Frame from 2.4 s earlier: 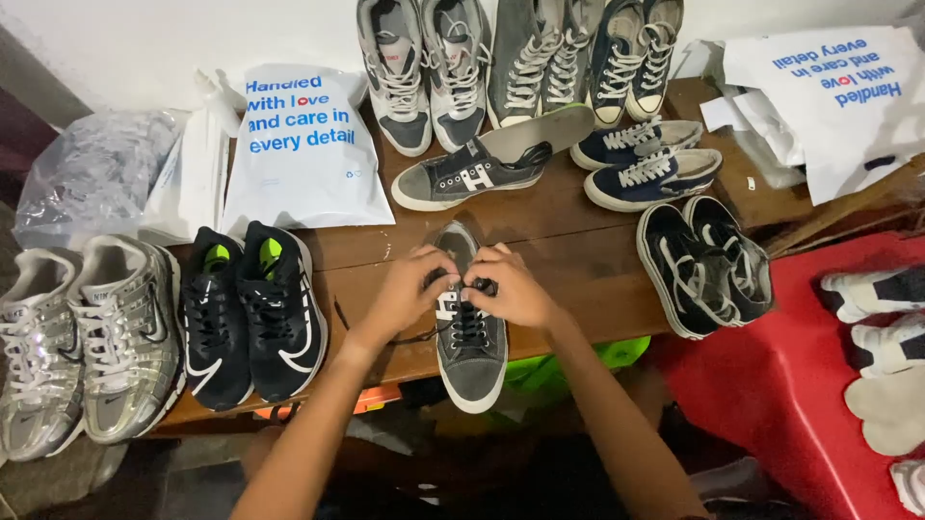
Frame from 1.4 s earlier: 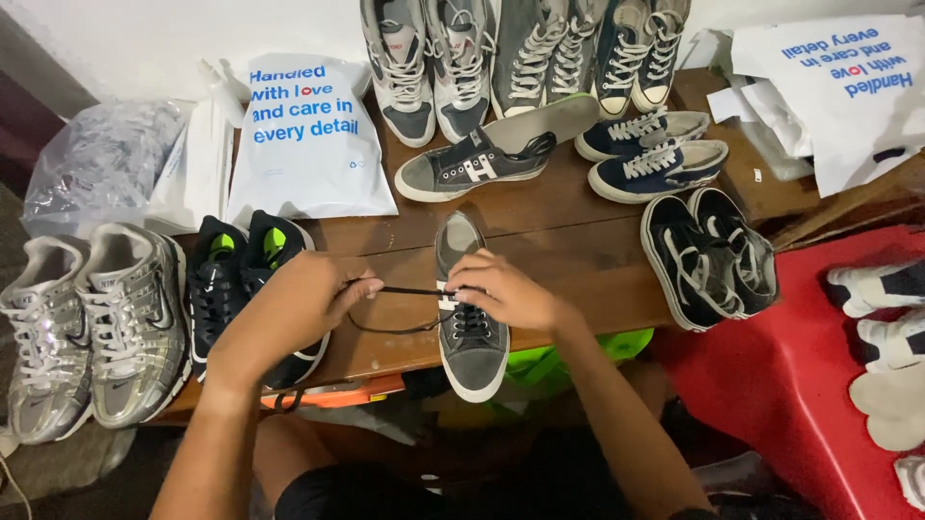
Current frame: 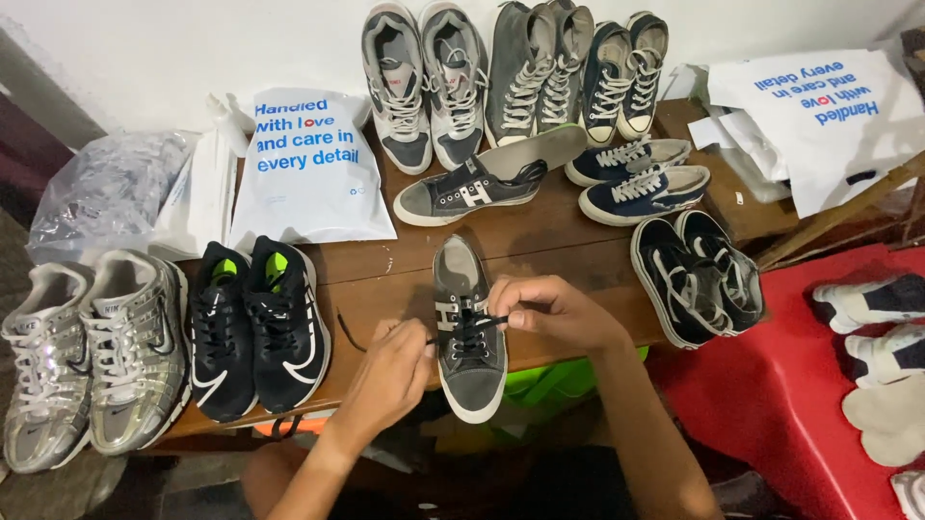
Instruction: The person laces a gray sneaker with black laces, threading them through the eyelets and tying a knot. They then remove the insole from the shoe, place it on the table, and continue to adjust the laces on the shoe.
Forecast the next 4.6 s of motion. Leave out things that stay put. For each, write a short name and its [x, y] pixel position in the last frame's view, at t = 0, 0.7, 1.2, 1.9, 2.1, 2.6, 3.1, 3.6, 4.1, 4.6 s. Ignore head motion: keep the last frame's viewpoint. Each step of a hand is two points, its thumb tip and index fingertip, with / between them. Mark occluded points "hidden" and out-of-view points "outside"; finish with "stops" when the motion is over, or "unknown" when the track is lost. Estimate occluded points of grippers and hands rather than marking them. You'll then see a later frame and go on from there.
left hand: [427, 344]/[416, 364] [435, 316]/[437, 309] [439, 317]/[437, 313] [450, 311]/[448, 317] [449, 312]/[448, 318] [456, 305]/[457, 293] [436, 296]/[458, 287] [426, 289]/[453, 289] [436, 297]/[436, 296] [434, 297]/[447, 280]
right hand: [506, 319]/[503, 334] [495, 342]/[499, 346] [519, 353]/[511, 350] [464, 310]/[460, 309] [465, 309]/[464, 311] [465, 298]/[467, 303] [501, 286]/[502, 287] [546, 273]/[550, 273] [559, 272]/[560, 272] [559, 273]/[559, 272]

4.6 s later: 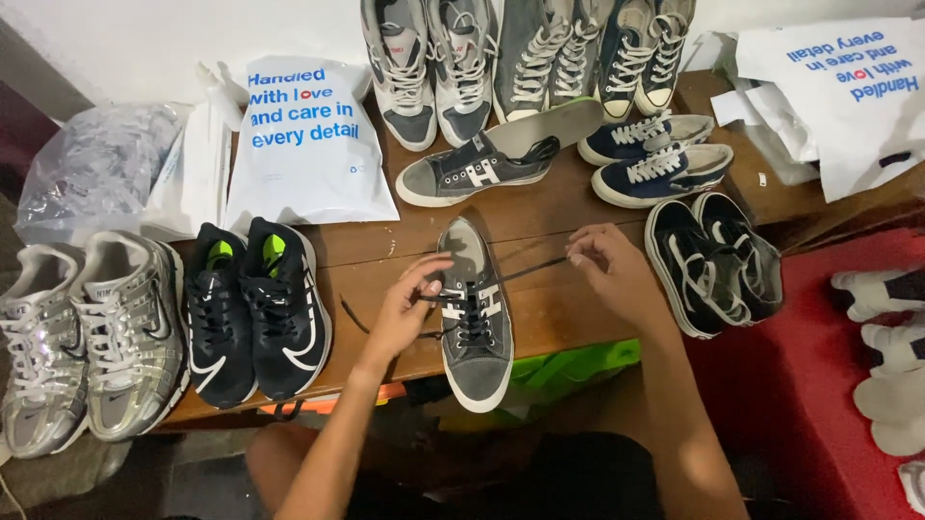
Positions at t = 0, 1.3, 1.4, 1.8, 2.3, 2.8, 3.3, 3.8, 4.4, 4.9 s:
black shoelace: [473, 300] [477, 300] [478, 299] [479, 297] [477, 300] [473, 303] [462, 321] [463, 316] [466, 316] [471, 317]
left hand: [439, 282]/[454, 265] [467, 281]/[453, 296] [472, 284]/[457, 291] [469, 273]/[472, 282] [480, 290]/[484, 289] [472, 290]/[475, 292] [468, 287]/[473, 293] [471, 287]/[477, 295] [475, 285]/[435, 280] [488, 283]/[504, 280]
right hand: [572, 258]/[571, 257] [640, 213]/[636, 208] [643, 214]/[637, 210] [652, 211]/[642, 206] [617, 200]/[617, 203] [589, 167]/[588, 159] [467, 321]/[453, 311] [476, 317]/[463, 312] [559, 338]/[550, 333] [620, 309]/[597, 304]

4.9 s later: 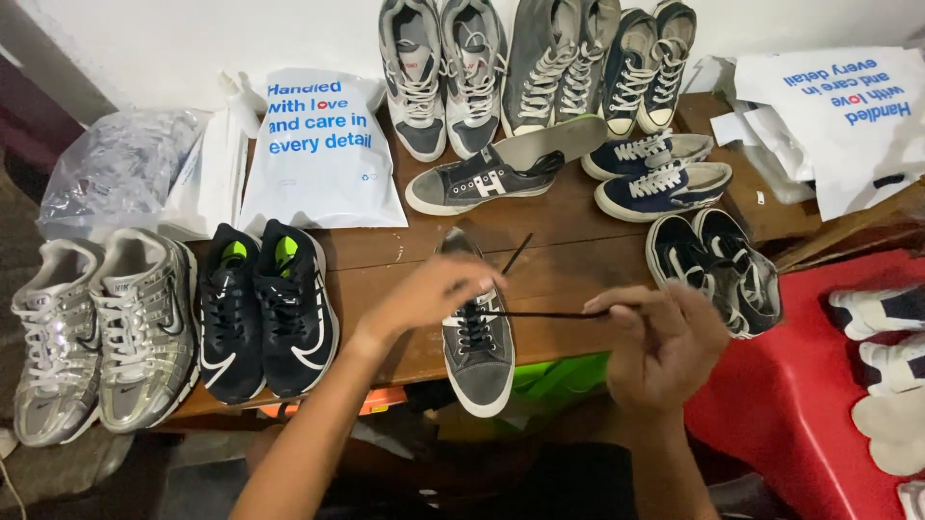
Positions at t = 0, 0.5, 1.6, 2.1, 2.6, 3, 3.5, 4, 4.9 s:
black shoelace: [483, 315] [483, 312] [476, 313] [475, 316] [474, 319] [472, 319] [472, 316] [473, 310] [471, 298]
left hand: [496, 287]/[511, 285] [491, 308]/[499, 326] [461, 307]/[463, 297] [469, 309]/[473, 296] [478, 305]/[483, 297] [476, 282]/[472, 294] [476, 299]/[478, 291] [467, 279]/[470, 272] [369, 230]/[378, 225]
right hand: [625, 308]/[603, 306] [629, 260]/[610, 250] [493, 302]/[492, 292] [488, 305]/[488, 296] [484, 305]/[485, 300] [485, 302]/[484, 299] [491, 302]/[487, 298] [522, 294]/[523, 289] [492, 293]/[487, 287]

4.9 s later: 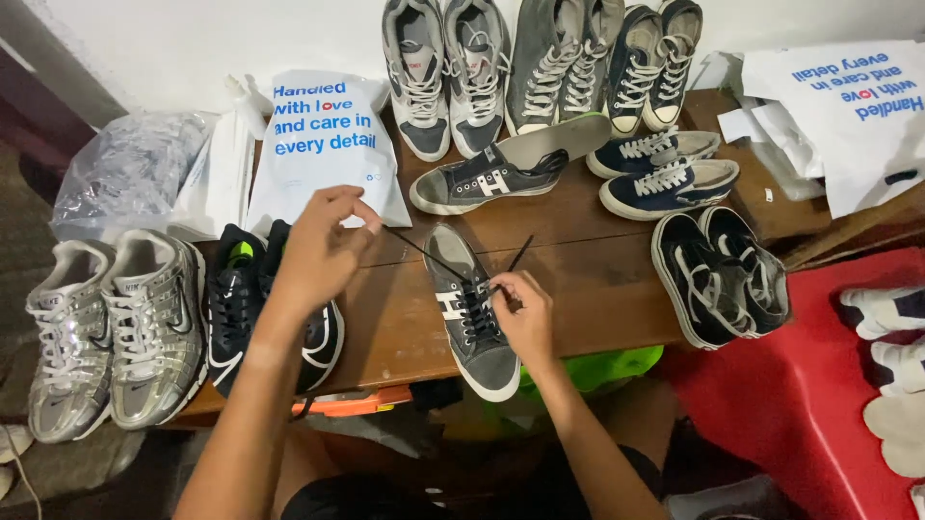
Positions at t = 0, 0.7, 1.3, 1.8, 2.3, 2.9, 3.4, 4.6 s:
left hand: [372, 228]/[380, 224] [366, 206]/[372, 205] [462, 283]/[465, 281] [456, 297]/[465, 282] [412, 325]/[419, 331] [468, 272]/[459, 275] [481, 280]/[483, 281] [480, 278]/[482, 279]
right hand: [495, 291]/[490, 285] [491, 280]/[461, 257] [479, 276]/[482, 285] [476, 302]/[472, 286] [511, 302]/[516, 300] [492, 308]/[494, 301] [492, 301]/[497, 303] [501, 287]/[504, 302]

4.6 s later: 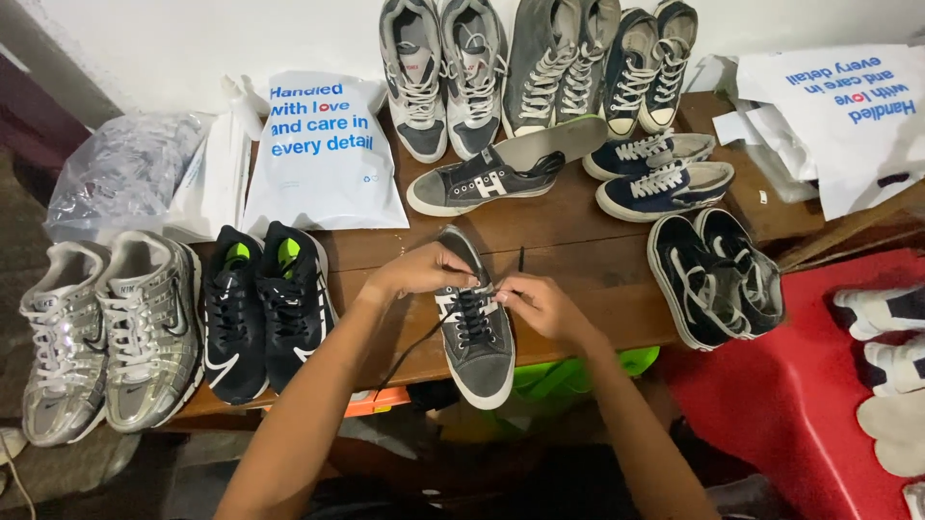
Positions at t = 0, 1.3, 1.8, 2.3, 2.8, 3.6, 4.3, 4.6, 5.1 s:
black shoelace: [471, 312] [470, 321] [472, 336] [475, 310] [461, 310] [463, 309] [467, 316] stops
left hand: [478, 282]/[480, 284] [448, 285]/[445, 291] [466, 287]/[453, 293] [461, 279]/[487, 266] [397, 257]/[396, 251] [341, 293]/[345, 285] [418, 305]/[422, 295] [440, 300]/[440, 295] [440, 299]/[438, 296]
right hand: [499, 292]/[502, 306] [446, 301]/[442, 301] [448, 324]/[438, 333] [493, 276]/[472, 273] [447, 252]/[423, 246] [479, 301]/[453, 286] [492, 338]/[472, 318] [489, 323]/[472, 303] [462, 282]/[455, 284]

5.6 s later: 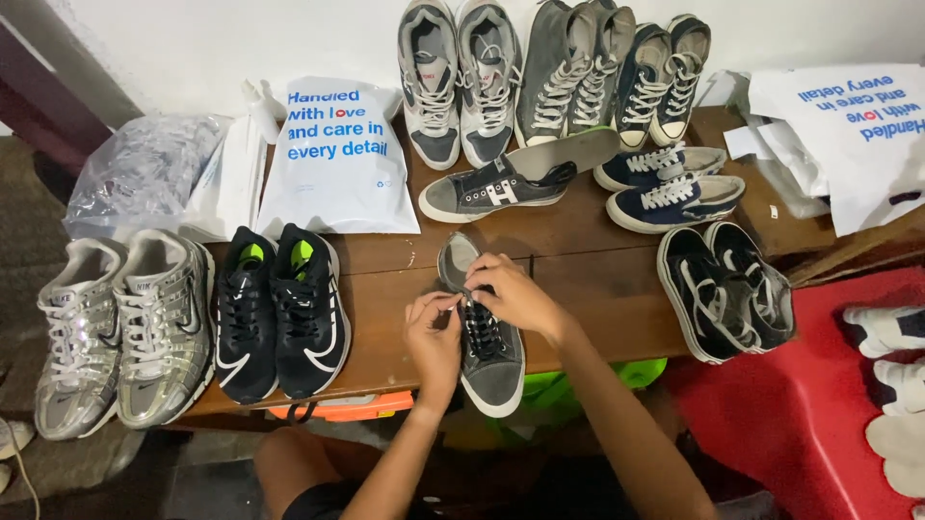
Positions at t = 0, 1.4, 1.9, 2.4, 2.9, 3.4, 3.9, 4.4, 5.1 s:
black shoelace: [481, 322] [483, 305] [483, 304] [484, 303] [484, 305] [478, 313] [481, 322] stops
left hand: [462, 302]/[461, 300] [452, 284]/[469, 274] [454, 297]/[468, 283] [465, 293]/[468, 284] [470, 297]/[467, 301] [475, 273]/[462, 285] [434, 287]/[413, 279] [471, 299]/[481, 288] [472, 295]/[479, 298]
right hand: [475, 294]/[470, 295] [543, 245]/[546, 247] [569, 225]/[571, 231] [592, 205]/[589, 210] [574, 190]/[563, 192] [467, 179]/[460, 178] [498, 306]/[503, 303] [504, 312]/[505, 313] [501, 308]/[503, 315]

